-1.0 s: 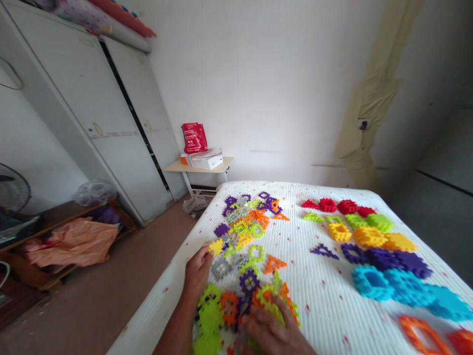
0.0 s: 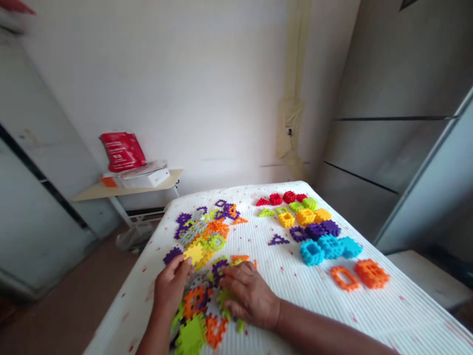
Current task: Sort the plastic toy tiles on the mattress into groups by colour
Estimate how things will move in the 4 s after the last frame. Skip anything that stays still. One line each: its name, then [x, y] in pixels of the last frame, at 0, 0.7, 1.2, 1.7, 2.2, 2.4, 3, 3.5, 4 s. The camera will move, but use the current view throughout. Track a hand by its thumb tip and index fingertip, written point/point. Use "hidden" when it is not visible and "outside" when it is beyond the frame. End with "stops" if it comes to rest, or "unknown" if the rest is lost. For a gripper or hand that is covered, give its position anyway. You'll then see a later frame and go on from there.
yellow solid square tile: [194, 253] [213, 259] [278, 220] [324, 205] [323, 210] [324, 212] stops
bunch of mixed-colour tiles: [213, 301] [223, 295] [223, 295] [223, 295] [223, 295] [223, 295] [223, 295] [216, 302] [217, 304]
left hand: [192, 256]/[190, 255] [209, 261]/[207, 265] [193, 256]/[196, 258] [198, 256]/[197, 259] [198, 256]/[196, 260] [198, 256]/[196, 260] [183, 266]/[188, 261] [200, 271]/[203, 260] [198, 275]/[201, 274]
right hand: [224, 307]/[220, 283] [206, 274]/[212, 251] [271, 225]/[273, 209] [320, 209]/[326, 207] [321, 205]/[326, 205] [323, 205]/[327, 206] [278, 240]/[274, 229] [244, 293]/[237, 287] [243, 295]/[238, 291]

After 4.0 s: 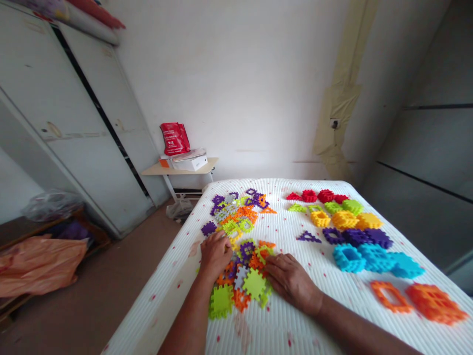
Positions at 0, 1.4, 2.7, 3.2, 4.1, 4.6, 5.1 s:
yellow square frame tile: hidden [241, 230] [299, 257] [299, 253] [312, 226] [318, 214] [319, 216]
right hand: [267, 276]/[262, 271] [247, 235]/[243, 236] [307, 262]/[308, 258] [300, 256]/[304, 246] unknown

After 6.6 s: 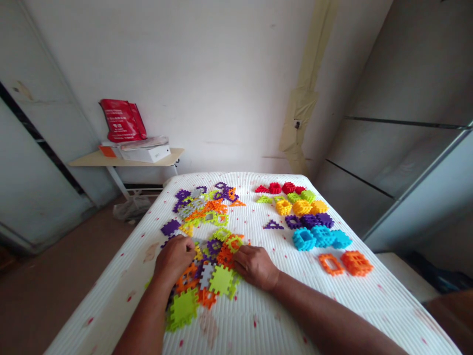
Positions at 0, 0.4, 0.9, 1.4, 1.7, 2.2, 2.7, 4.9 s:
yellow triangle tile: [197, 251] [195, 251] [198, 251] [209, 244] [206, 247] [258, 208] stops
left hand: [191, 249]/[192, 252] [192, 254]/[197, 247] [195, 253]/[195, 249] [205, 242]/[198, 245] [207, 241]/[200, 245] [200, 236]/[200, 237] [177, 237]/[181, 234] [175, 242]/[180, 233]
right hand: [234, 262]/[239, 267] [233, 262]/[238, 266] [234, 262]/[238, 266] [216, 248]/[214, 243] [210, 250]/[208, 247] [265, 208]/[262, 205] [257, 209]/[258, 206] [263, 209]/[264, 204]

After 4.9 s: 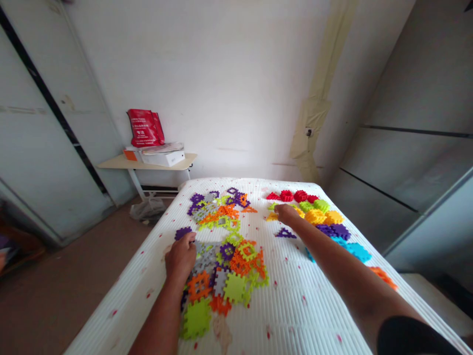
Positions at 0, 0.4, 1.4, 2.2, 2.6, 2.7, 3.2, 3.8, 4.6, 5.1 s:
yellow cut-out tile: hidden hidden hidden hidden [213, 205] [212, 205] [215, 202] [293, 206] [294, 208] [293, 210]
right hand: [275, 217]/[276, 212] [273, 218]/[274, 213] [208, 215]/[208, 209] [202, 229]/[204, 221] [213, 211]/[212, 210] [210, 211]/[211, 208] [220, 207]/[218, 206] [303, 213]/[296, 211] [308, 217]/[293, 204] [303, 219]/[289, 207]

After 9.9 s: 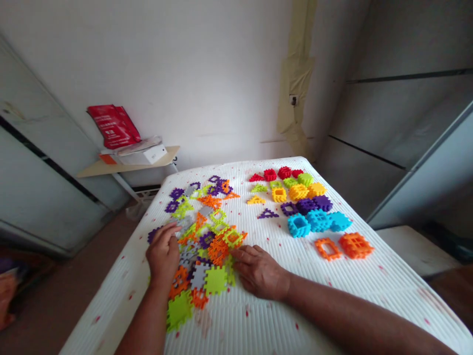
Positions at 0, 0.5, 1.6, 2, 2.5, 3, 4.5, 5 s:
orange perforated square tile: [179, 282] [179, 282] [180, 274] [181, 271] [183, 269] [184, 267] [275, 275] [364, 240]
left hand: [173, 235]/[182, 229] [173, 236]/[183, 231] [176, 283]/[173, 273] [179, 278]/[172, 267] unknown
right hand: [241, 277]/[236, 272] [243, 272]/[245, 279] [246, 269]/[241, 274] [246, 269]/[241, 274] [242, 271]/[240, 270] [244, 270]/[240, 274] [271, 286]/[274, 268] [361, 240]/[363, 232]

